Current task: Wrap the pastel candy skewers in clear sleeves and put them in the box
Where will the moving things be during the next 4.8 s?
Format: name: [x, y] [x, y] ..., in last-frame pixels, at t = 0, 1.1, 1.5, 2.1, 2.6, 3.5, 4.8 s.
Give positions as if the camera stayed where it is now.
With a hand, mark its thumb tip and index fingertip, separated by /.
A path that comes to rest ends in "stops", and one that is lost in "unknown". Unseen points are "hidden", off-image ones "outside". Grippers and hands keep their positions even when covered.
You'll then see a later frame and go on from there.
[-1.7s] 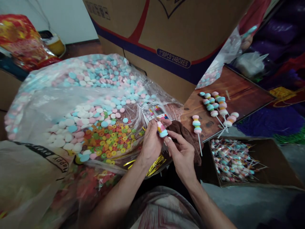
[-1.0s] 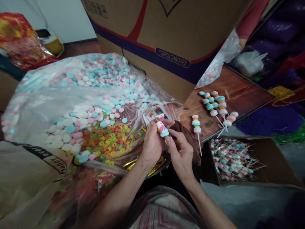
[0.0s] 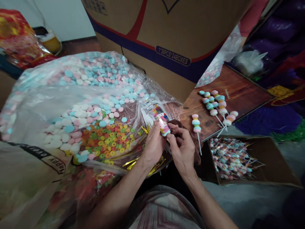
left hand: [158, 120]/[169, 123] [161, 119]/[170, 126] [154, 113]/[160, 116] [156, 114]/[160, 123] [157, 115]/[162, 123] [160, 119]/[163, 122] [164, 121]/[171, 126]
right hand: [171, 134]/[172, 131] [169, 140]/[164, 138] [169, 140]/[166, 145] [173, 143]/[161, 131] [170, 143]/[159, 131] [170, 141]/[161, 129] [169, 138]/[166, 139]

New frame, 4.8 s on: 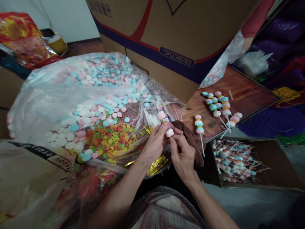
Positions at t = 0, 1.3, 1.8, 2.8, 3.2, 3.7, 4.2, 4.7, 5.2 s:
pastel candy skewer: [165, 123] [167, 118] [167, 118] [172, 116] [156, 122] [159, 120] [157, 123] [160, 123] [162, 115]
clear printed sleeve: [163, 117] [165, 114] [165, 114] [170, 112] [154, 119] [158, 116] [156, 121] [158, 120] [161, 113]
left hand: [168, 121]/[174, 126] [162, 120]/[164, 123] [163, 124]/[166, 123] [162, 123]/[164, 127] [157, 112]/[160, 116] [165, 118]/[167, 122] [157, 114]/[162, 118] [162, 117]/[168, 125] [165, 121]/[168, 124]
right hand: [172, 139]/[169, 139] [173, 134]/[171, 136] [172, 134]/[170, 136] [177, 131]/[174, 133] [167, 138]/[163, 138] [166, 139]/[162, 137] [165, 141]/[162, 129] [168, 137]/[165, 130] [169, 131]/[169, 133]

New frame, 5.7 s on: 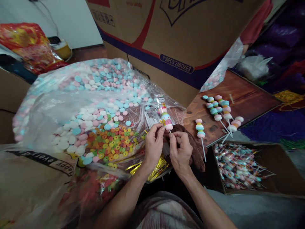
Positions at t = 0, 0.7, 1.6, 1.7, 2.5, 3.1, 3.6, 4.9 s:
pastel candy skewer: [166, 118] [163, 119] [161, 119] [160, 118] [162, 118] [164, 121] [155, 118] [140, 112]
clear printed sleeve: [165, 116] [162, 118] [161, 118] [159, 117] [162, 117] [164, 121] [155, 118] [140, 112]
left hand: [164, 127]/[166, 128] [164, 130]/[163, 136] [163, 124]/[167, 128] [164, 123]/[166, 125] [166, 128]/[163, 139] [162, 125]/[167, 129] [166, 127]/[171, 132] [141, 123]/[140, 127]
right hand: [172, 135]/[172, 135] [171, 134]/[169, 134] [170, 133]/[166, 132] [168, 137]/[164, 135] [170, 140]/[169, 149] [172, 139]/[169, 146] [166, 139]/[167, 149] [159, 138]/[157, 143]

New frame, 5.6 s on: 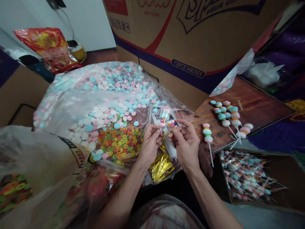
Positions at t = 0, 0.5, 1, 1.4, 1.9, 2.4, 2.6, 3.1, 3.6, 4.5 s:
pastel candy skewer: [164, 116] [171, 117] [178, 125] [180, 126] [177, 122] [185, 123] [186, 128] [200, 143] [249, 149] hidden
clear printed sleeve: [164, 116] [171, 117] [178, 125] [180, 126] [177, 122] [185, 123] [186, 128] [200, 143] [249, 149] hidden
gold twist tie: [168, 128] [164, 129] [171, 140] [173, 140] [176, 136] [182, 137] [183, 139] [204, 152] [233, 168] hidden
brown cloth: [202, 153] [202, 153] [202, 153] [202, 153] [202, 153] [202, 153] [202, 153] [202, 153] [202, 153] [191, 143]
left hand: [163, 129]/[159, 130] [170, 128]/[165, 132] [175, 134]/[172, 139] [174, 132]/[174, 139] [179, 135]/[174, 137] [182, 137]/[180, 137] [182, 130]/[188, 135] [203, 146]/[204, 160] [214, 148]/[209, 145] [189, 141]/[186, 142]
right hand: [174, 129]/[177, 124] [172, 133]/[172, 133] [176, 139]/[176, 142] [176, 139]/[178, 143] [183, 143]/[176, 138] [188, 141]/[181, 140] [189, 142]/[183, 144] [210, 153]/[205, 154] [235, 170]/[233, 171] [192, 146]/[194, 153]

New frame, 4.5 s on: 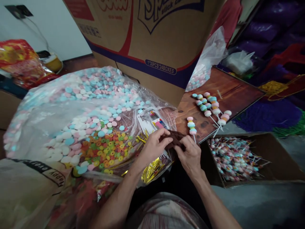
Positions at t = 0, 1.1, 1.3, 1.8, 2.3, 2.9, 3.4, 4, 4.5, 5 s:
brown cloth: [174, 139] [168, 139] [177, 145] stops
clear printed sleeve: [155, 121] [158, 121] [163, 123] [167, 126] [169, 129] [166, 123] [154, 121] stops
pastel candy skewer: [203, 108] [203, 108] [203, 108] [203, 108] [203, 108] [203, 108] [198, 110] [176, 127] [174, 130] [173, 132]
left hand: [172, 137]/[170, 139] [157, 118]/[158, 120] [165, 124]/[162, 123] [167, 123]/[163, 124] [166, 122]/[163, 124] [160, 117]/[157, 120] [146, 116]/[145, 121] [145, 116]/[145, 121] [147, 116]/[146, 118] [149, 116]/[149, 118]
right hand: [177, 142]/[179, 148] [174, 132]/[174, 130] [168, 126]/[167, 127] [176, 129]/[177, 136] [182, 131]/[184, 142] [198, 125]/[194, 127] [208, 121]/[206, 121] [197, 135]/[192, 135] [195, 139]/[193, 140] [195, 140]/[192, 141]

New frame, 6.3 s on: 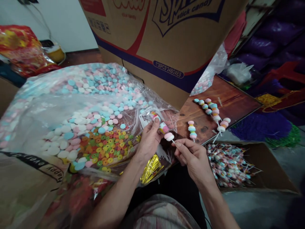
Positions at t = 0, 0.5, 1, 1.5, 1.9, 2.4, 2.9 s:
clear printed sleeve: [157, 121] [156, 119] [153, 120] [126, 119] [120, 121] [129, 120] [134, 118]
pastel candy skewer: [163, 127] [156, 120] [152, 121] [124, 120] [117, 122] [126, 121] [132, 119]
left hand: [160, 117]/[164, 122] [162, 120]/[166, 123] [166, 133]/[172, 136] [134, 133]/[133, 133] [127, 131]/[123, 136] [131, 132]/[130, 133] [135, 132]/[131, 134]
right hand: [176, 142]/[172, 145] [172, 144]/[171, 151] [166, 144]/[165, 150] [144, 144]/[141, 150] [146, 140]/[142, 140] [145, 139]/[143, 142] [147, 130]/[149, 132]

